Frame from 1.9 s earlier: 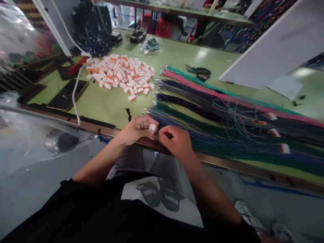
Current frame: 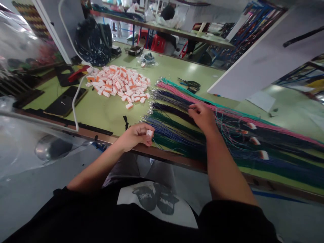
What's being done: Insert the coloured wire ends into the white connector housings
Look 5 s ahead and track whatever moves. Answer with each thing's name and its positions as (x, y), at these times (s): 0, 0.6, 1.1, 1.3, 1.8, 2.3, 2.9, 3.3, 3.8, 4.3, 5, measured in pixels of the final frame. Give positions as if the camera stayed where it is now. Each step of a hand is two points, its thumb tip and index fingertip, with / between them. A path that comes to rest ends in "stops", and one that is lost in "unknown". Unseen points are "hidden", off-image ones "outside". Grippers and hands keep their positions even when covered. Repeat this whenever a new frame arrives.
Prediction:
blue wire: (159, 148) (162, 144) (161, 145) (161, 145) (162, 150) (162, 148) (162, 149) (165, 155) (165, 153) (165, 151) (164, 147)
dark wire: (189, 108) (162, 130) (160, 133) (160, 133) (159, 135) (158, 135) (157, 135) hidden hidden hidden hidden
grey wire: hidden hidden hidden hidden hidden hidden hidden (184, 106) (191, 104) (182, 110) (163, 123)
right hand: (190, 110)/(188, 108) (165, 131)/(161, 133) (164, 134)/(162, 138) (164, 133)/(162, 139) (161, 133)/(161, 140) (162, 135)/(161, 139) (159, 135)/(157, 140) (186, 107)/(181, 111) (194, 105)/(190, 104) unknown

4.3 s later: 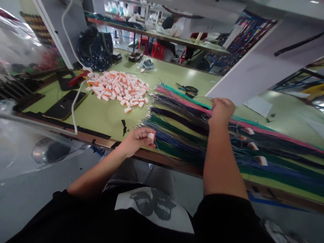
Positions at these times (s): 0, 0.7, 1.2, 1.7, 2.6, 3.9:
blue wire: (162, 155) (160, 151) (159, 150) (159, 151) (162, 156) (164, 163)
grey wire: (180, 115) (160, 127) (158, 136) (158, 137) (156, 139) (177, 140)
left hand: (155, 140)/(154, 134) (154, 139)/(153, 132) (154, 138)/(152, 133) (154, 138)/(152, 133) (154, 141)/(152, 136) (159, 146)/(157, 140)

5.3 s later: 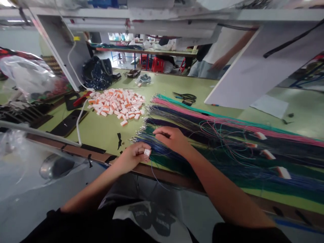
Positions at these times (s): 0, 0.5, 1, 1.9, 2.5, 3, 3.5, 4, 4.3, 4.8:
white connector housing: (147, 153) (147, 135) (147, 135) (148, 136) (148, 138) (151, 136) (154, 133) stops
blue wire: (157, 178) (160, 157) (158, 157) (159, 159) (161, 159) (161, 162) (160, 157) (163, 159) stops
dark grey wire: (154, 133) (160, 133) (158, 136) (157, 137) (154, 137) (177, 140) (181, 138) (181, 139) (180, 139) (178, 140)
pink wire: hidden hidden hidden hidden hidden hidden (188, 111) (204, 106) (207, 102) (167, 120)
left hand: (150, 156)/(149, 150) (151, 138)/(149, 132) (151, 138)/(149, 133) (152, 139)/(150, 133) (153, 140)/(152, 136) (154, 140)/(155, 135) (156, 137)/(157, 133) (156, 138)/(157, 133) (157, 137)/(157, 132) (156, 136)/(157, 130)
right hand: (157, 135)/(152, 135) (162, 132)/(160, 136) (161, 134)/(160, 138) (159, 135)/(160, 140) (155, 136)/(156, 141) (189, 110)/(186, 110) (190, 114)/(187, 115) (205, 104)/(203, 104) (207, 101)/(203, 104) (168, 123)/(164, 121)

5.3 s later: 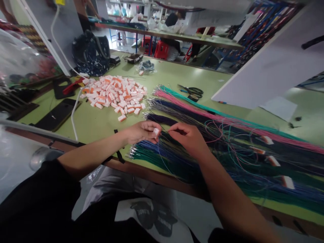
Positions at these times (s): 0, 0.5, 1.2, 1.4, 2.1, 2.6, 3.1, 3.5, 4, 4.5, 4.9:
pink wire: (209, 138) (205, 141) (203, 140) (203, 140) (203, 140) (202, 140) (201, 132) (196, 131) (200, 133) (201, 134) (203, 136)
teal wire: hidden hidden hidden hidden hidden hidden hidden hidden hidden (189, 99) (214, 111)
left hand: (158, 137)/(159, 130) (160, 136)/(160, 131) (161, 137)/(161, 131) (161, 139)/(161, 133) (163, 139)/(160, 133) (163, 140)/(161, 134) (163, 135)/(161, 129) (163, 135)/(160, 131) (164, 137)/(161, 132) stops
right hand: (169, 130)/(167, 134) (168, 133)/(168, 138) (167, 133)/(166, 139) (165, 134)/(164, 140) (166, 134)/(165, 137) (165, 134)/(164, 138) (204, 100)/(199, 104) (200, 105)/(197, 106) (208, 100)/(208, 99) (193, 100)/(190, 99) (215, 111)/(213, 114)

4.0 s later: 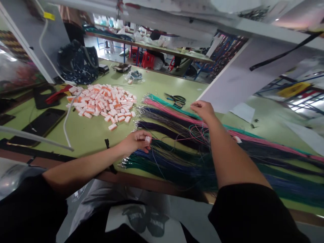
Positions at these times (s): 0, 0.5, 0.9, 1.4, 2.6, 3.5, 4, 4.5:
teal wire: hidden (174, 106) (195, 116) hidden (160, 135) (157, 140) (153, 142) (154, 143)
right hand: (190, 107)/(190, 106) (178, 107)/(175, 106) (196, 117)/(195, 119) unknown

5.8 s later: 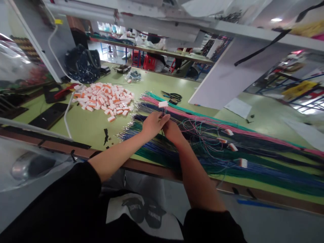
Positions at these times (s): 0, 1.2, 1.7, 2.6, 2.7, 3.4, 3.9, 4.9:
white connector housing: (163, 104) (174, 112) (168, 111) (175, 112) (176, 112) (179, 112) (178, 110) (179, 113)
black tape piece: (173, 102) (173, 102) (175, 94) (173, 125) (174, 125) (173, 124) (167, 114) (174, 121)
left hand: (168, 115)/(163, 122) (172, 126)/(168, 124) (168, 124)/(165, 123) (171, 125)/(169, 124) (171, 124)/(169, 123) (173, 120)/(170, 123) (176, 120)/(170, 122) (171, 122)/(173, 121)
right hand: (161, 123)/(157, 125) (182, 97)/(179, 102) (179, 94)/(178, 99) (178, 125)/(177, 129) (178, 124)/(177, 128) (176, 126)/(173, 120) (171, 118)/(168, 116) (173, 124)/(172, 120)

